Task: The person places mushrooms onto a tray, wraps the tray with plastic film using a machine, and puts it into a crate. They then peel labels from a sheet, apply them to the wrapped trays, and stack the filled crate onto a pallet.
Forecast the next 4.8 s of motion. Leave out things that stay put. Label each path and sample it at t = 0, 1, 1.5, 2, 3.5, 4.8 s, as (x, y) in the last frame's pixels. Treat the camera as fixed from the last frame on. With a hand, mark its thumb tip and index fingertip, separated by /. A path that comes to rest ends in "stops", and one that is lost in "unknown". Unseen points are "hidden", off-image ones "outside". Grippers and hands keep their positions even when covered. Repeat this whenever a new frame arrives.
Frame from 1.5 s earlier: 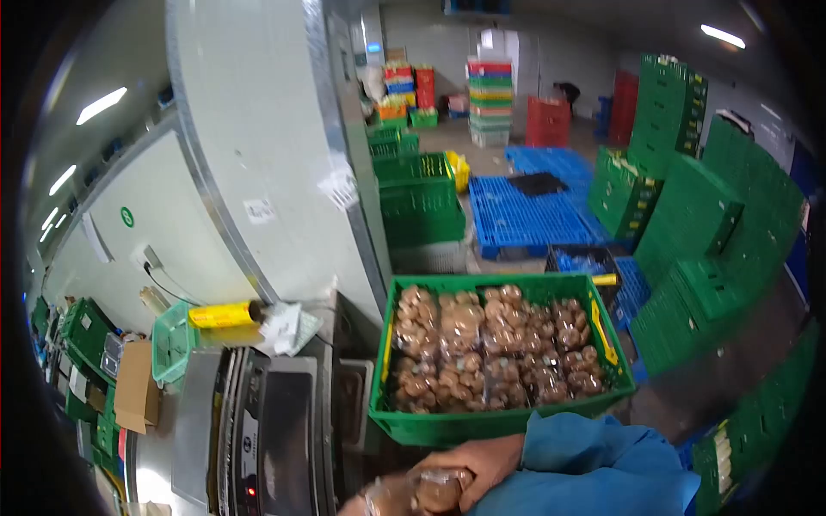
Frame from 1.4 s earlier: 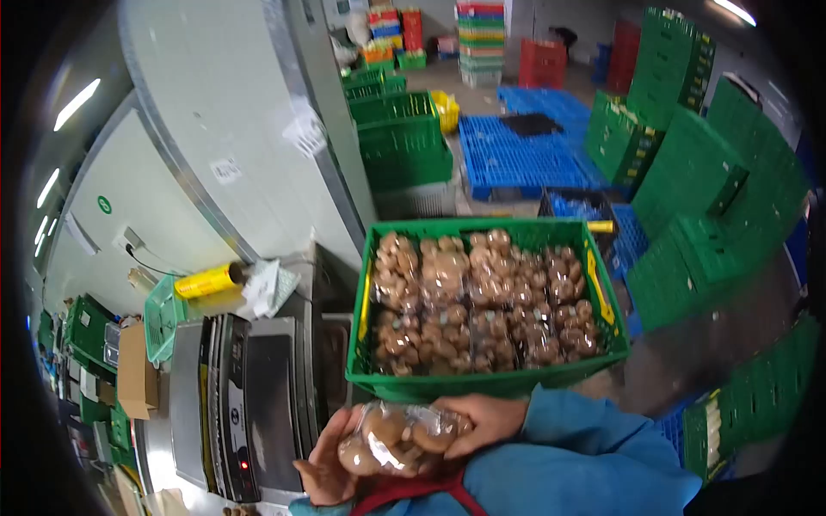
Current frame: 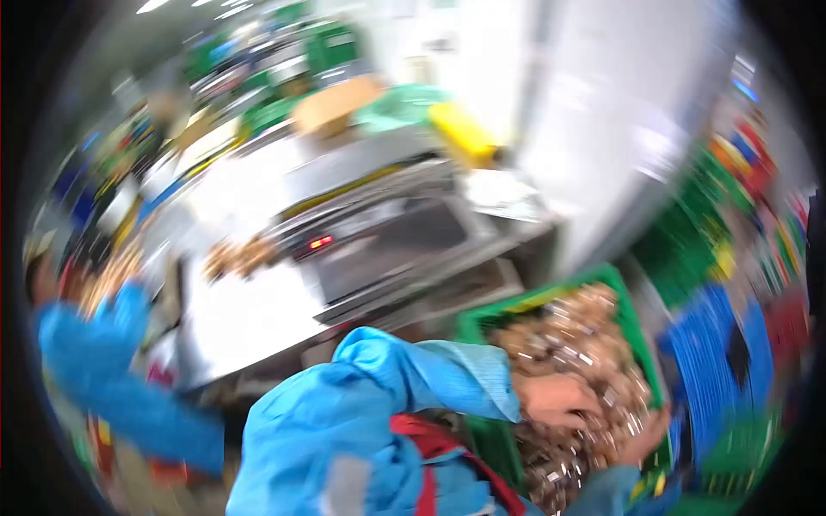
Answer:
clear tray of mushrooms: (256, 254) (242, 255) (218, 206) (322, 168) (325, 175) (346, 260)
clear plastic wrapping film: hidden hidden hidden (334, 202) (320, 158) (337, 226)
left hand: (575, 430)/(594, 416) (227, 263)/(233, 266) (199, 214)/(209, 215) (286, 164)/(287, 175) (284, 173)/(297, 153) (294, 265)/(306, 271)
right hand: (646, 411)/(656, 401) (260, 232)/(269, 232) (239, 182)/(243, 188) (351, 140)/(355, 151) (359, 143)/(342, 133) (395, 222)/(388, 234)

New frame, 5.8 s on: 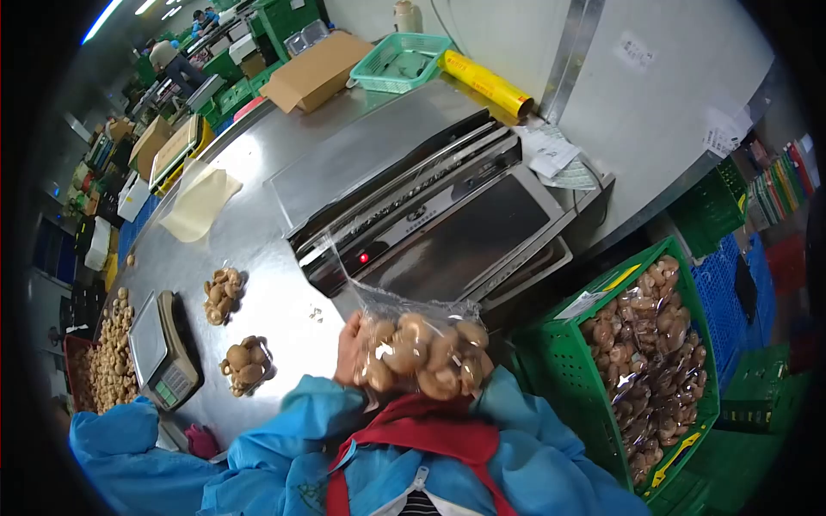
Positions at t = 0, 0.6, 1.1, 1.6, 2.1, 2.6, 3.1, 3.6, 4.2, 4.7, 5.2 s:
clear tray of mushrooms: (421, 355) (395, 465) (456, 428) (683, 452) (691, 426) (692, 418) (697, 420) hidden hidden hidden hidden
clear tray of mushrooms: (245, 365) (245, 365) (245, 365) (245, 365) (245, 365) (245, 365) (245, 365) (245, 365) (248, 362) (232, 258) (346, 163)
left hand: (380, 324)/(383, 323) (393, 433)/(415, 434) (399, 379)/(422, 375) (674, 439)/(670, 439) (681, 432)/(678, 436) (675, 430)/(673, 426) (670, 442)/(669, 432) (426, 369)/(424, 351) (219, 372)/(231, 370) (184, 275)/(200, 270) (287, 164)/(300, 176)
right hand: (458, 349)/(443, 357) (409, 480)/(381, 410) (520, 458)/(504, 428) (696, 473)/(705, 445) (712, 406)/(713, 402) (707, 407)/(713, 405) (687, 419)/(704, 407) (681, 373)/(685, 355) (247, 354)/(253, 328) (236, 231)/(255, 203) (386, 120)/(388, 113)

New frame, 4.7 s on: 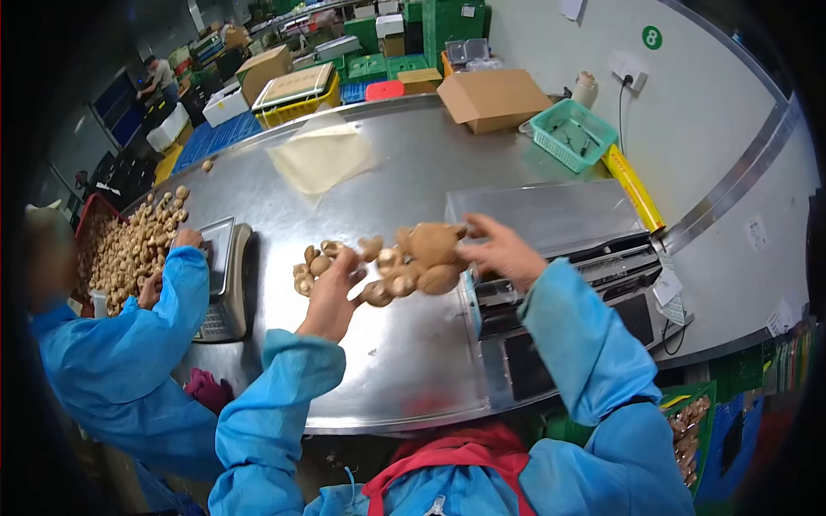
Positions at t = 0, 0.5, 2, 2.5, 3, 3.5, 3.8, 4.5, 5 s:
clear tray of mushrooms: (413, 263) (545, 225) (539, 222) (580, 269) (571, 338) (560, 378) (546, 382) (530, 439) (486, 480)
clear plastic wrapping film: hidden (564, 278) (529, 189) (568, 248) (562, 296) hidden hidden hidden hidden
left hand: (345, 253)/(361, 253) (511, 203)/(502, 214) (486, 211)/(503, 184) (535, 251)/(542, 262) (513, 343)/(521, 345) (484, 362)/(482, 372) (493, 338)/(496, 347) (511, 414)/(517, 408) (463, 500)/(475, 493)
right hand: (461, 250)/(466, 222) (597, 212)/(589, 199) (581, 190)/(563, 177) (611, 229)/(600, 238) (620, 311)/(610, 314) (616, 364)/(609, 376) (600, 386)/(591, 393) (551, 439)/(536, 431) (488, 446)/(477, 420)

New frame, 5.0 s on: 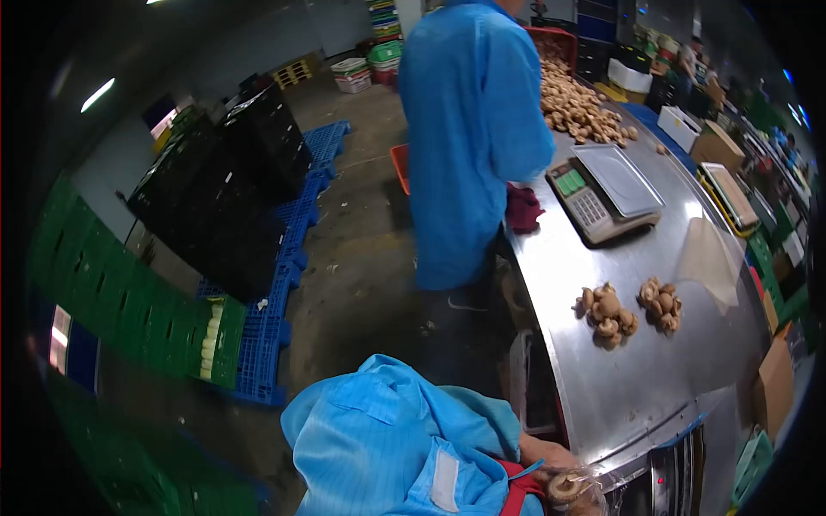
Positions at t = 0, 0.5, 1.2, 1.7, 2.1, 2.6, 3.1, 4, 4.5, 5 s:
clear tray of mushrooms: (573, 491) (567, 477) outside outside outside outside hidden hidden hidden hidden
clear tray of mushrooms: (607, 313) (607, 313) (607, 313) (607, 313) (607, 313) (607, 313) (607, 313) (693, 368) (722, 469) (716, 470)
left hand: (591, 478)/(590, 485) (586, 472)/(582, 485) outside outside outside outside (587, 262)/(579, 255) (702, 308)/(695, 325) (750, 423)/(738, 423) (701, 436)/(706, 449)
right hand: (615, 481)/(625, 465) (566, 503)/(578, 473) outside unknown

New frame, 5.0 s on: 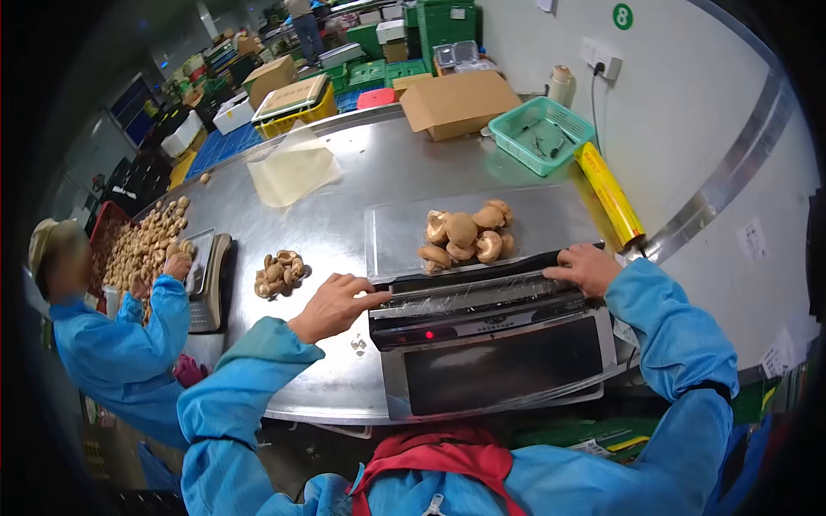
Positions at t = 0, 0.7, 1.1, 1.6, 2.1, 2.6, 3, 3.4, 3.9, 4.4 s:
clear tray of mushrooms: (467, 236) (467, 236) (467, 236) (479, 246) (480, 360) (477, 359) (469, 406) (480, 427) outside outside
clear plastic wrapping film: (471, 298) (482, 221) (462, 189) (465, 227) (469, 310) (475, 321) hidden hidden hidden hidden
left hand: (366, 303)/(388, 295) (347, 246)/(352, 243) (405, 210)/(426, 190) (425, 227)/(439, 231) (417, 350)/(433, 354) (406, 348)/(408, 356) (419, 365)/(411, 361) (472, 402)/(468, 393) outside outside
right hand: (573, 279)/(551, 271) (645, 202)/(647, 188) (528, 191)/(506, 176) (525, 219)/(512, 223) (544, 339)/(531, 343) (547, 338)/(537, 354) (542, 417)/(529, 423) (505, 422)/(495, 422) outside outside

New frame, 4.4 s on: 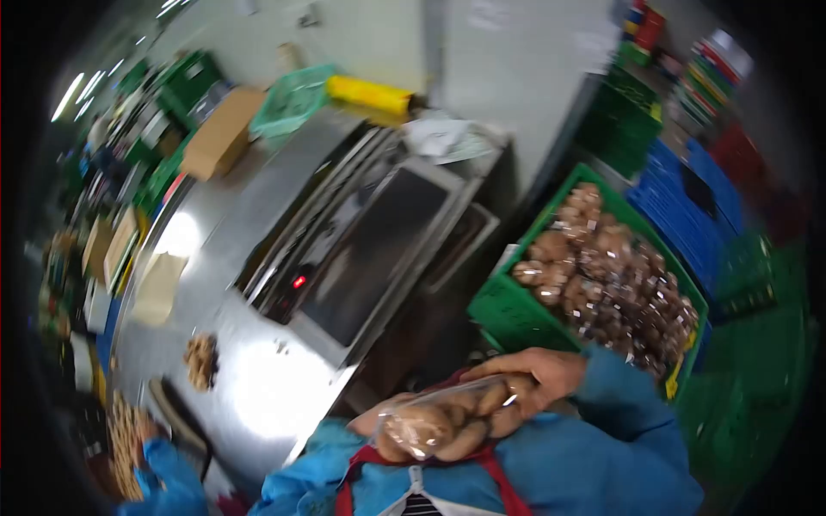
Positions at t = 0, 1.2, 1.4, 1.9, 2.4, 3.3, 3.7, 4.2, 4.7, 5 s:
clear tray of mushrooms: (454, 418) (575, 298) (592, 292) hidden hidden hidden hidden hidden hidden hidden
clear tray of mushrooms: hidden (237, 424) (237, 424) (237, 424) (233, 414) (259, 202) (259, 202) (259, 202) (257, 200) (267, 196)
clear plastic wrapping film: hidden hidden hidden hidden hidden (283, 217) (292, 222) (199, 139) (250, 193) (263, 192)
left hand: (416, 441)/(460, 389) (556, 295)/(566, 258) (539, 306)/(542, 277) (208, 453)/(205, 453) (208, 439)/(217, 431) (221, 254)/(219, 247) (254, 280)/(260, 268) (156, 195)/(156, 178) (236, 234)/(230, 216) (237, 224)/(253, 221)
right hand: (514, 418)/(465, 371) (589, 277)/(592, 259) (593, 265)/(591, 246) (281, 391)/(279, 386) (242, 400)/(228, 378) (318, 149)/(301, 137) (332, 176)/(324, 173) (280, 75)/(267, 70) (283, 165)/(266, 166) (294, 150)/(297, 162)

